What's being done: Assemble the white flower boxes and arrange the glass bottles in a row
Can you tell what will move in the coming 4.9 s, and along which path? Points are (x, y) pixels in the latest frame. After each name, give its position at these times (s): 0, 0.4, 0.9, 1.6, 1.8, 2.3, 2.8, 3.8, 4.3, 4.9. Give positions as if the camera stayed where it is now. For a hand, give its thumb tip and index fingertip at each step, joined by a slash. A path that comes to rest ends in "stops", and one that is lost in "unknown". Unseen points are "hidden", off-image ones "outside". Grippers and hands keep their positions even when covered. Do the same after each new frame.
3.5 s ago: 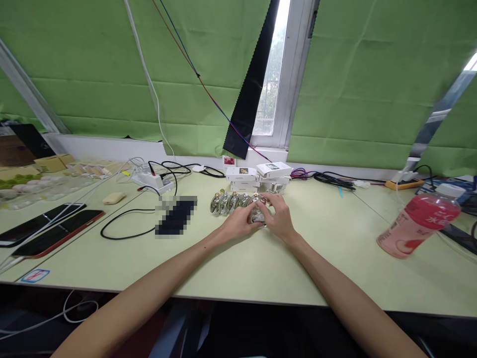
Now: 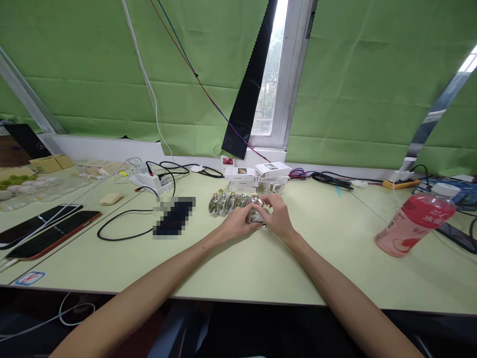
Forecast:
clear glass bottle: (256, 215) (257, 215) (257, 214) (258, 214) (258, 214) (258, 216) (257, 215) (257, 214) (259, 214) (269, 209)
right hand: (256, 205)/(258, 202) (261, 205)/(255, 199) (259, 205)/(256, 202) (260, 202)/(259, 204) (263, 201)/(257, 199) (260, 202)/(258, 203) (258, 202)/(261, 205) (259, 207)/(258, 201) (261, 208)/(259, 203) (266, 204)/(266, 198)

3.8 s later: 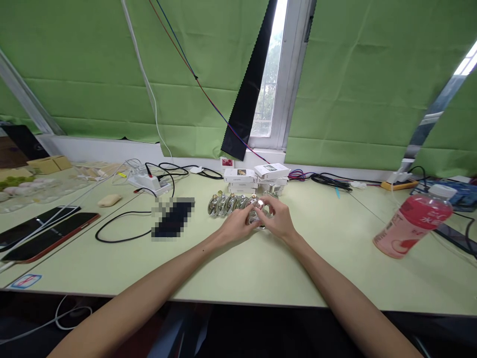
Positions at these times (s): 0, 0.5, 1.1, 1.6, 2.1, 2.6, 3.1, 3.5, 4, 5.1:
clear glass bottle: (256, 216) (258, 215) (268, 210) (271, 208) (269, 205) (271, 202) stops
left hand: (262, 222)/(258, 216) (261, 222)/(258, 218) (264, 229)/(258, 225) (263, 229)/(258, 229) (262, 229)/(257, 230) (262, 229)/(257, 230) (262, 229)/(257, 230) (262, 229)/(257, 231) (262, 229)/(257, 231) (258, 216)/(256, 219)
right hand: (258, 209)/(258, 202) (260, 209)/(258, 204) (266, 205)/(266, 200) (266, 205)/(265, 197) (268, 203)/(267, 194) (270, 199)/(271, 192) (268, 204)/(277, 186) (268, 207)/(276, 185) (267, 205)/(275, 187) (271, 206)/(274, 191)

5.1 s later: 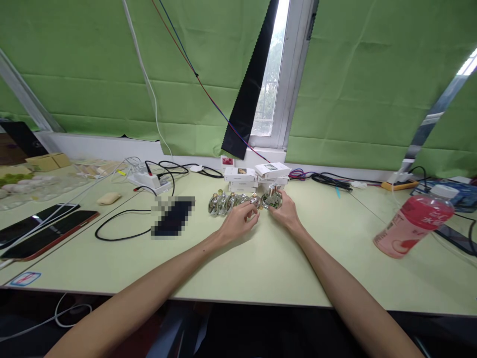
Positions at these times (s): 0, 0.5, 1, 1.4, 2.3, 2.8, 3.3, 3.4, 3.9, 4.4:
left hand: (258, 215)/(257, 218) (258, 217)/(262, 203) (256, 220)/(261, 204) (256, 220)/(260, 206) (256, 217)/(260, 210) (257, 217)/(260, 211) (257, 217)/(259, 213) (257, 217)/(259, 213) (257, 217)/(262, 208) (256, 215)/(255, 199)
right hand: (271, 206)/(274, 191) (270, 205)/(272, 190) (270, 205)/(273, 188) (276, 200)/(280, 186) (265, 212)/(258, 203) (263, 213)/(258, 206) (263, 213)/(259, 209) (263, 212)/(259, 209) (266, 210)/(260, 209) (267, 204)/(261, 205)

